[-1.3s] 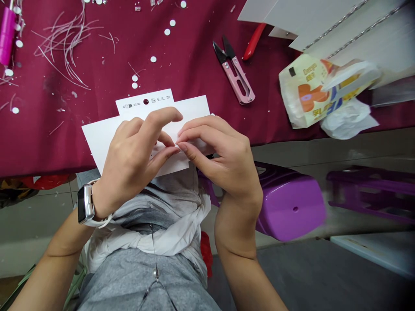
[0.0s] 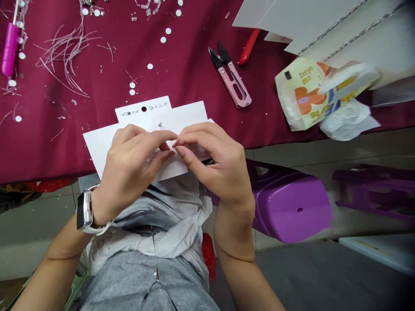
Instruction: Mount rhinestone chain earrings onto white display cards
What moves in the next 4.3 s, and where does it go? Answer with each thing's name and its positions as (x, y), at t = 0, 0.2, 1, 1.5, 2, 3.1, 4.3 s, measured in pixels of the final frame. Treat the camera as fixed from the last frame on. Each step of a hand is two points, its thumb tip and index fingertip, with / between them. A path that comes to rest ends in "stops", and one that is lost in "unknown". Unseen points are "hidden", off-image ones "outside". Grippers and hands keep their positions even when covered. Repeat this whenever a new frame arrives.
left hand: (171, 149)/(177, 141) (173, 151)/(180, 133) (169, 149)/(178, 134) (165, 150)/(174, 133) (165, 151)/(171, 130) stops
right hand: (178, 149)/(174, 152) (174, 150)/(174, 152) (174, 148)/(174, 151) (176, 147)/(172, 150) (172, 153)/(164, 151) (168, 153)/(168, 152) (173, 151)/(168, 151)

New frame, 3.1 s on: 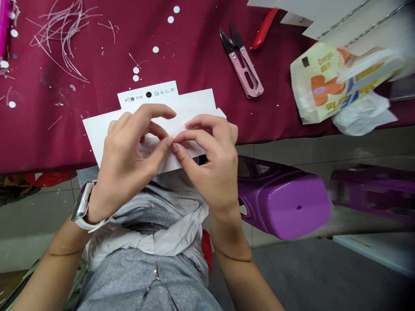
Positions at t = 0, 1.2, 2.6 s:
left hand: (173, 141)/(173, 119) (178, 142)/(177, 119) (170, 147)/(171, 145)

